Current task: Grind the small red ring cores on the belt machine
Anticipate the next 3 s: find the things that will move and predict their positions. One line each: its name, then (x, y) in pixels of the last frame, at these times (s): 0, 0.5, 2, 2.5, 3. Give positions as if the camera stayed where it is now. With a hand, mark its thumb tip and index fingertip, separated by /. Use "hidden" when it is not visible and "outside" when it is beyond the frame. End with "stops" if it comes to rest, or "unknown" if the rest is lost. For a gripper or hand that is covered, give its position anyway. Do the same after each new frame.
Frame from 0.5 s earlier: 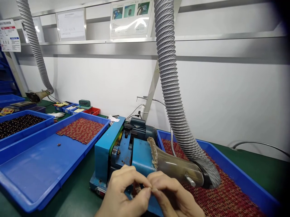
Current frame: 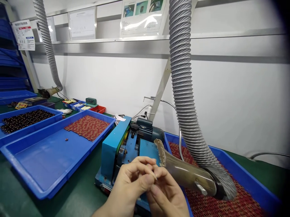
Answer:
left hand: (155, 174)/(154, 180) (135, 159)/(136, 166) (141, 163)/(141, 161) (136, 156)/(138, 162) (142, 167)/(144, 171)

